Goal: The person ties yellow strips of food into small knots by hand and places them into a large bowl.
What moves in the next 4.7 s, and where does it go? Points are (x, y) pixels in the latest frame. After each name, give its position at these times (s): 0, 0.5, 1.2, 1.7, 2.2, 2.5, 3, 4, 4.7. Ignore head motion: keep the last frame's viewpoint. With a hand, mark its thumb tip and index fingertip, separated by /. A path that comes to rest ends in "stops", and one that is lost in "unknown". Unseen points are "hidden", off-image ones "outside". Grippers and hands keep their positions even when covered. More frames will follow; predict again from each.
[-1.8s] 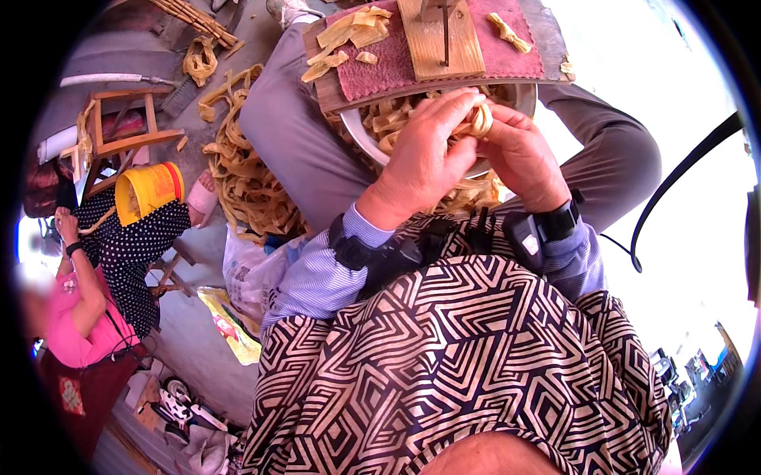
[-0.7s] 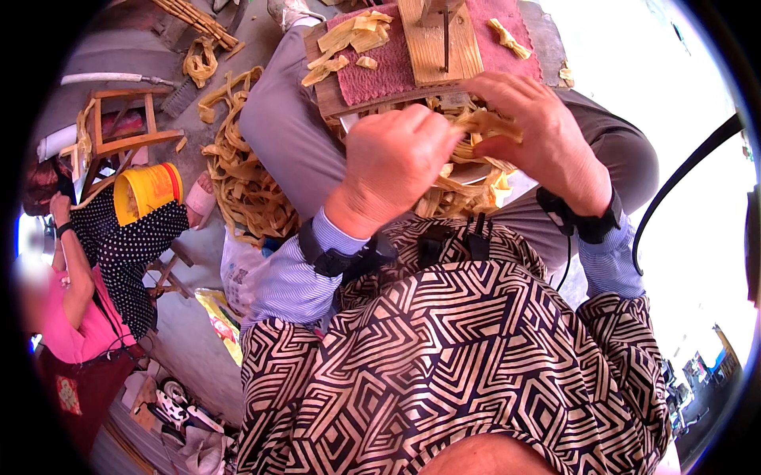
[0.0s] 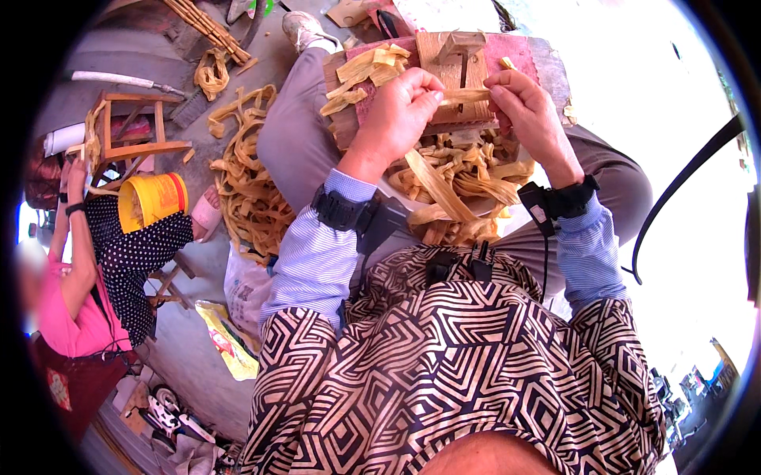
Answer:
yellow tofu skin strip: (458, 96) (392, 108) (481, 206) (480, 281) (449, 199) (433, 209) (523, 257) (496, 169) (485, 163)
left hand: (441, 95)/(442, 93) (402, 125)/(409, 115) (453, 191)/(478, 163) (475, 287)/(471, 274) (453, 211)/(451, 202) (499, 241)/(502, 240) (505, 180)/(507, 199) (479, 177)/(493, 149) (468, 187)/(473, 197)
right hand: (494, 89)/(486, 87) (489, 147)/(484, 121) (474, 181)/(479, 183) (485, 280)/(496, 277) (481, 178)/(479, 149) (465, 199)/(469, 189) (512, 273)/(495, 266) (496, 160)/(475, 163) (504, 145)/(500, 135)

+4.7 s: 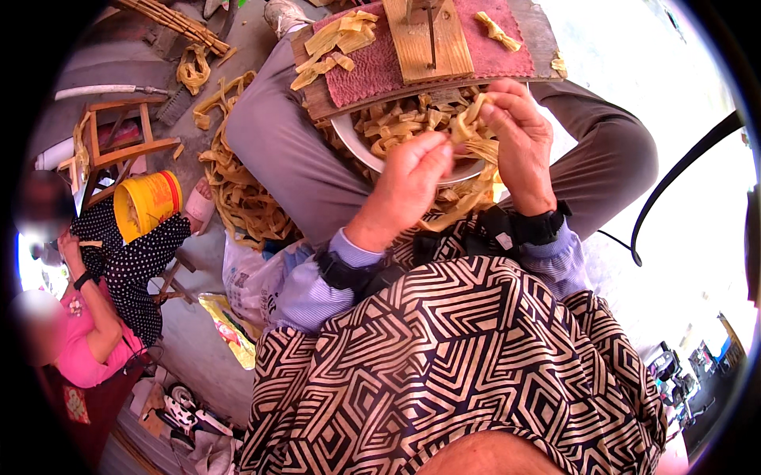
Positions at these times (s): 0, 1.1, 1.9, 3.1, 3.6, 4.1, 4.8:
yellow tofu skin strip: (468, 121) (438, 65) (446, 165) (470, 133) (466, 130) (448, 111) (416, 84)
left hand: (450, 148)/(459, 158) (417, 62)/(423, 63) (460, 116)/(472, 110) (459, 143)/(466, 106) (444, 145)/(454, 159) (420, 116)/(420, 113) (393, 78)/(393, 78)
right hand: (487, 101)/(483, 91) (474, 63)/(469, 66) (444, 88)/(457, 87) (465, 128)/(445, 137) (484, 104)/(485, 97) (480, 110)/(495, 121) (474, 117)/(483, 89)

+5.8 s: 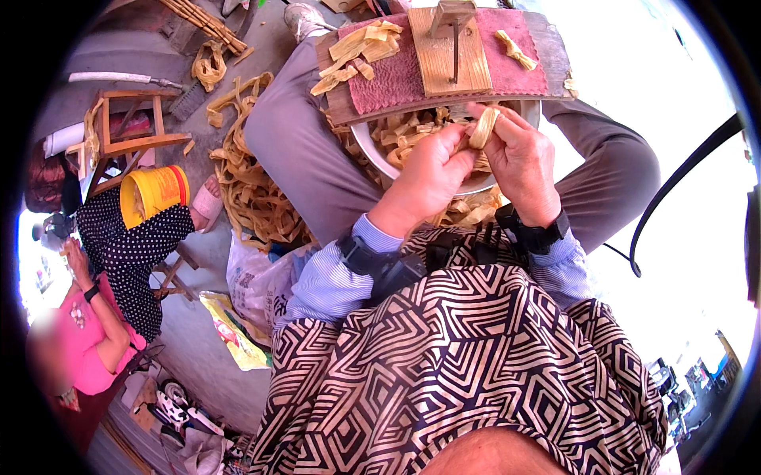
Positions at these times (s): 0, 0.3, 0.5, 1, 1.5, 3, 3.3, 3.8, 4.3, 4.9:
yellow tofu skin strip: (483, 127) (487, 140) (482, 140) (470, 133) (474, 133) (475, 131) (485, 160) (468, 121) (459, 67) (451, 98)
left hand: (482, 153)/(489, 135) (472, 149)/(482, 121) (477, 159)/(482, 124) (463, 139)/(474, 137) (470, 151)/(473, 162) (446, 143)/(445, 148) (450, 167)/(453, 181) (447, 125)/(454, 135) (440, 64)/(441, 63) (441, 99)/(446, 97)
right hand: (478, 121)/(476, 110) (482, 130)/(464, 148) (478, 142)/(464, 136) (479, 138)/(479, 132) (491, 111)/(495, 109) (496, 148)/(516, 140) (544, 131)/(547, 153) (489, 108)/(479, 108) (491, 66)/(489, 62) (461, 101)/(464, 83)

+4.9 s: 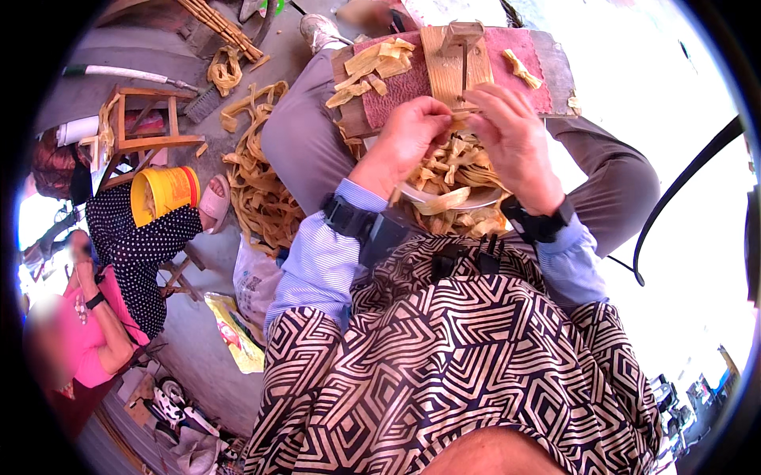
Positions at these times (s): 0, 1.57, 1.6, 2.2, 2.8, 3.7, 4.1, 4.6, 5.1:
yellow tofu skin strip: (459, 115) (494, 133) (494, 134) (471, 152) (490, 132) (480, 171) (475, 167) stops
left hand: (450, 115)/(454, 114) (413, 138)/(412, 118) (400, 139)/(400, 122) (448, 142)/(463, 146) (468, 155)/(461, 154) (477, 173)/(478, 163) (470, 169)/(468, 159) (466, 165)/(459, 154) (479, 172)/(460, 164)
right hand: (468, 118)/(471, 101) (525, 127)/(511, 132) (523, 128)/(508, 132) (482, 169)/(471, 152) (482, 141)/(477, 141) (485, 159)/(475, 153) (477, 178)/(477, 158) (493, 165)/(472, 158) (494, 163)/(474, 163)

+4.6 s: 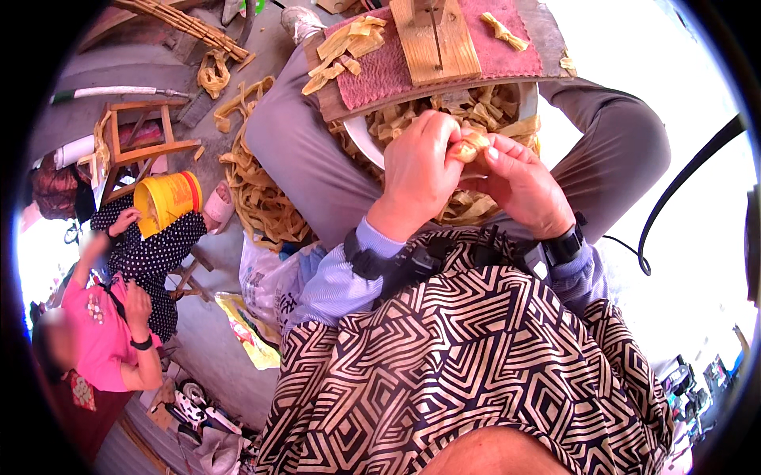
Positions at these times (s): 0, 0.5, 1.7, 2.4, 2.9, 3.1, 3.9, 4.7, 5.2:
yellow tofu skin strip: (471, 145) (467, 143) (480, 109) (473, 107) (460, 62) (462, 69) hidden hidden hidden
long yellow tofu skin strip: (438, 188) (438, 188) (438, 188) (438, 188) (438, 188) (438, 188) (455, 183) (412, 238) (191, 67)
left hand: (460, 146)/(451, 135) (473, 153)/(452, 146) (468, 98)/(474, 101) (465, 112)/(458, 106) (443, 61)/(447, 58) (445, 69)/(444, 65) (452, 190)/(438, 189) (267, 402)/(277, 410) unknown
right hand: (489, 145)/(466, 139) (489, 143)/(467, 144) (493, 110)/(485, 107) (487, 110)/(484, 108) (481, 63)/(479, 64) (482, 64)/(483, 64) (501, 172)/(500, 157) (481, 137)/(486, 134) (407, 257)/(387, 123)

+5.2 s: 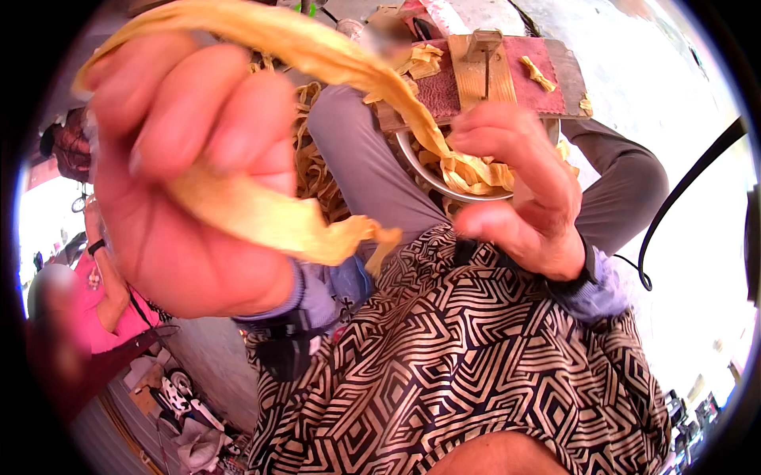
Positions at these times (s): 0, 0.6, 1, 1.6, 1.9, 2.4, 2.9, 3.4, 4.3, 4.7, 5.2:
long yellow tofu skin strip: (297, 42) (381, 221) (362, 186) (537, 100) (532, 123) (519, 134) (497, 143) (512, 144) (482, 74) (422, 164) (391, 147)
left hand: (146, 110)/(115, 83) (305, 197)/(298, 183) (516, 166)/(510, 173) (536, 138)/(549, 116) (515, 144)/(523, 131) (516, 146)/(525, 117) (485, 154)/(497, 157) (487, 150)/(480, 149) (469, 90)/(473, 88) (454, 79)/(446, 78) (490, 154)/(504, 160)
right hand: (440, 248)/(434, 129) (500, 250)/(512, 240) (515, 153)/(519, 172) (534, 105)/(526, 93) (523, 127)/(527, 121) (514, 141)/(500, 135) (543, 112)/(542, 114) (520, 152)/(529, 155) (520, 85)/(510, 84) (517, 87)/(514, 83) (493, 125)/(502, 126)

